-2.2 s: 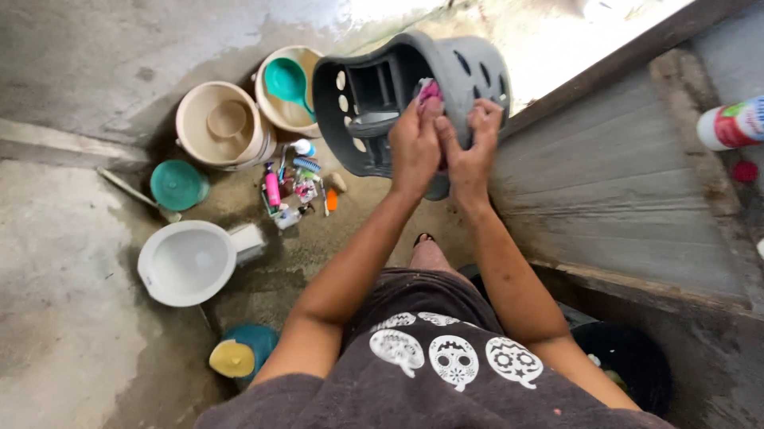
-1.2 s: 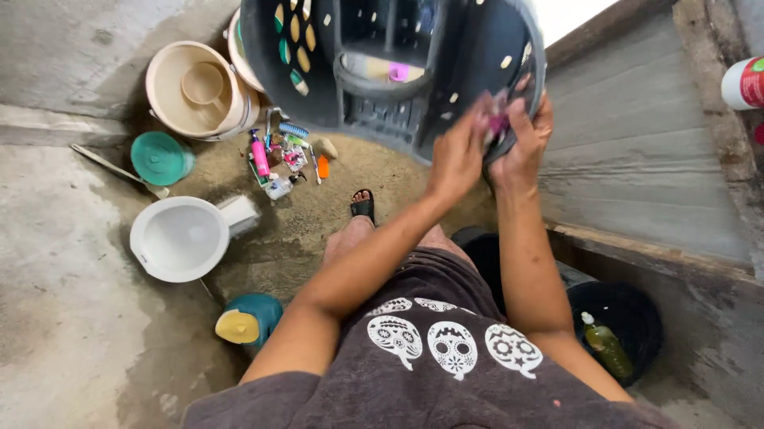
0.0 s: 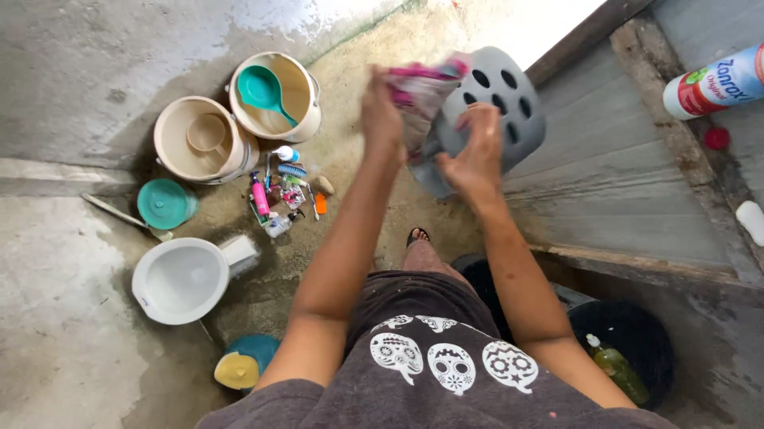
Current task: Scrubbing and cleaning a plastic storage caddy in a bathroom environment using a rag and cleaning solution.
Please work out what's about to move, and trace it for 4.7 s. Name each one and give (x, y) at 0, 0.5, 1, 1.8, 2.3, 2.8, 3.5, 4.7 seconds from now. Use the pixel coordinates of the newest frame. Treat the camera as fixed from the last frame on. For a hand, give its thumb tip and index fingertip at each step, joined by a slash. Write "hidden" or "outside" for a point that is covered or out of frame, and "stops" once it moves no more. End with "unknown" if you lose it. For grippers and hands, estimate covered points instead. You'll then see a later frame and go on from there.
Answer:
gray plastic storage caddy: (480, 119) (445, 116) (449, 113) (425, 142) (411, 151) (392, 155) (400, 134) (371, 178)
pink and white rag: (420, 98) (384, 127) (418, 137) (375, 83) (374, 103) (359, 83) (375, 112) (416, 134)
left hand: (371, 70)/(381, 70) (396, 136)/(386, 117) (431, 141)/(428, 121) (423, 66)/(409, 36) (396, 58)/(390, 72) (371, 51)/(373, 92) (379, 105)/(370, 94) (430, 147)/(425, 126)
right hand: (441, 152)/(465, 126) (505, 116)/(510, 90) (465, 140)/(475, 107) (452, 168)/(445, 140) (451, 174)/(439, 142) (443, 186)/(429, 152) (411, 184)/(398, 147) (411, 201)/(393, 163)

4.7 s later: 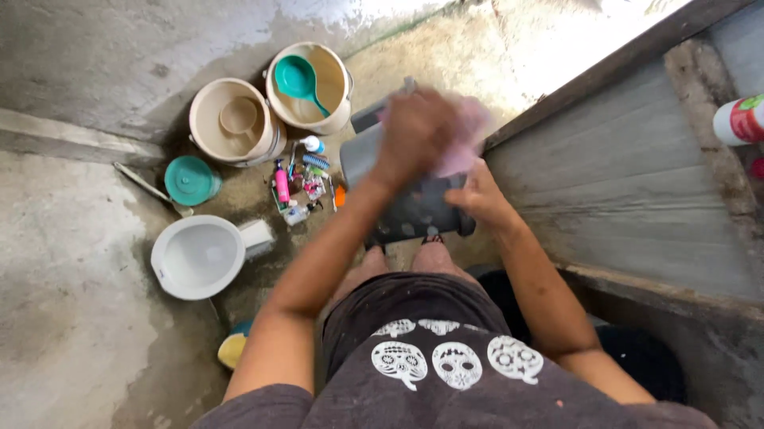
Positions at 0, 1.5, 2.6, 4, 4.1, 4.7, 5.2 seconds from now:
gray plastic storage caddy: (406, 173) (474, 180) (420, 96) (451, 112) (451, 104) (457, 92) (397, 52)
pink and white rag: (460, 133) (391, 180) (441, 140) (528, 190) (526, 195) (515, 190) (483, 119)
left hand: (472, 148)/(470, 127) (381, 155)/(386, 166) (451, 168)/(450, 152) (512, 205)/(521, 184) (510, 202)/(521, 188) (488, 201)/(509, 188) (466, 130)/(479, 114)
right hand: (443, 200)/(430, 161) (496, 186)/(518, 163) (535, 157)/(540, 140) (563, 169)/(578, 157) (565, 169)/(576, 163) (563, 152)/(570, 143) (497, 106)/(500, 100)

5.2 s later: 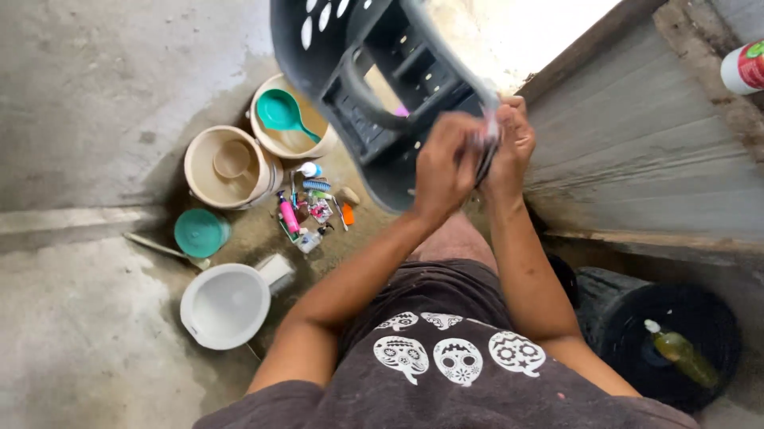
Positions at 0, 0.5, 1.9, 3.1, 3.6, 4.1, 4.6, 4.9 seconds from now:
gray plastic storage caddy: (382, 83) (412, 45) outside outside outside outside outside outside
pink and white rag: (486, 131) outside (346, 28) outside (349, 4) (350, 21) outside outside
left hand: (471, 145)/(481, 128) outside (404, 25)/(398, 23) outside outside (375, 8)/(348, 6) outside outside
right hand: (496, 113)/(498, 107) (488, 62)/(487, 40) outside outside outside outside outside outside

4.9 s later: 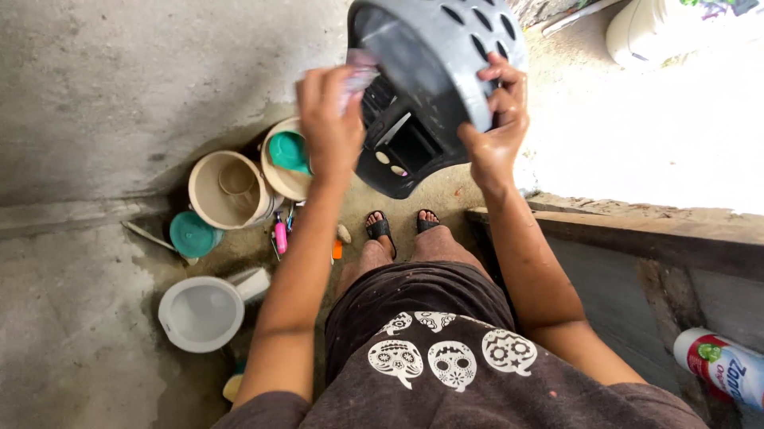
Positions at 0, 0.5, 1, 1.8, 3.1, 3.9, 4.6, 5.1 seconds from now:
gray plastic storage caddy: (430, 86) (419, 102) (428, 102) (375, 131) (435, 127) (436, 136) (446, 95) (438, 121)
pink and white rag: (357, 77) (424, 135) (382, 78) (398, 104) (358, 98) (418, 41) (496, 160) (422, 59)
left hand: (360, 92)/(350, 72) (442, 149)/(453, 133) (399, 31)/(382, 32) (437, 102)/(430, 100) (358, 81)/(340, 66) (440, 53)/(396, 7) (491, 161)/(503, 132) (426, 92)/(429, 53)
right hand: (469, 123)/(489, 126) (464, 133)/(484, 137) (480, 144)/(495, 150) (469, 154)/(477, 146) (529, 139)/(541, 128) (479, 158)/(465, 152) (522, 130)/(489, 138) (464, 170)/(461, 152)

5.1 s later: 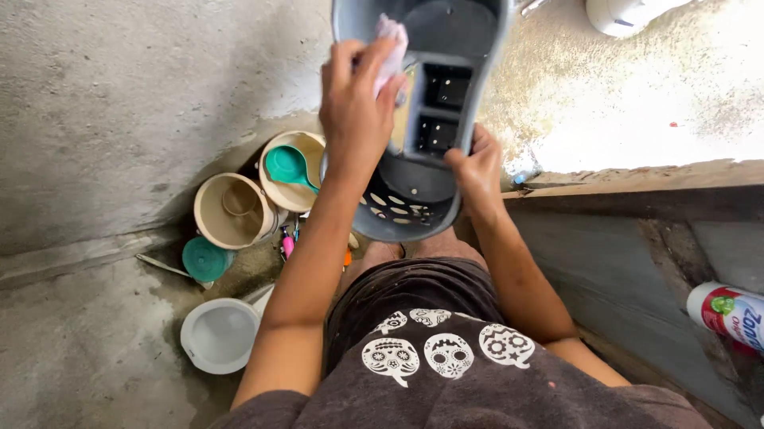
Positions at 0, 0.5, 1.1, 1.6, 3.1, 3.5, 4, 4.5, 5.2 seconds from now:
gray plastic storage caddy: (418, 110) (402, 111) (425, 74) (413, 74) (454, 106) (447, 132) (474, 103) (455, 106) (487, 93)
pink and white rag: (388, 50) (391, 72) (337, 160) (366, 188) (396, 14) (440, 49) (443, 64) (462, 33) (381, 116)
left hand: (397, 82)/(393, 43) (391, 77)/(378, 45) (276, 104)/(334, 82) (326, 148)/(345, 126) (407, 36)/(398, 27) (441, 55)/(431, 40) (471, 87)/(464, 68) (466, 47)/(469, 33) (386, 89)/(397, 89)
right hand: (451, 155)/(445, 137) (436, 166)/(434, 151) (432, 163)/(435, 169) (478, 148)/(465, 142) (543, 124)/(510, 95) (538, 114)/(495, 90) (522, 116)/(505, 113) (465, 136)/(472, 136) (565, 87)/(559, 60)

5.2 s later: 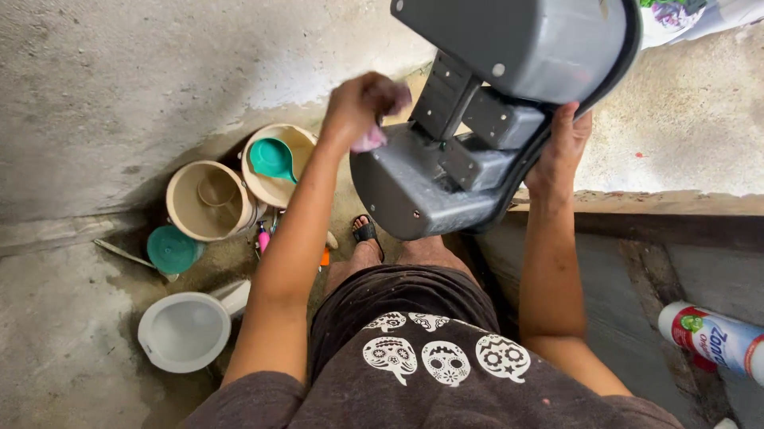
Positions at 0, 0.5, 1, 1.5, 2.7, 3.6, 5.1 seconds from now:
gray plastic storage caddy: (489, 107) (472, 114) (449, 117) (445, 103) (492, 93) (425, 86) (453, 103)
pink and white rag: (380, 119) (377, 165) (382, 161) (373, 158) (321, 102) (393, 148) (353, 166)
left hand: (388, 92)/(398, 93) (388, 138)/(397, 140) (375, 176)/(374, 159) (391, 186)/(394, 178) (313, 86)/(312, 84) (397, 138)/(385, 130) (369, 152)/(373, 130)
right hand: (565, 109)/(558, 83) (538, 126)/(534, 102) (509, 111)/(501, 99) (508, 78)/(498, 66) (591, 123)/(553, 85) (450, 115)/(449, 108) (495, 164)/(526, 147)

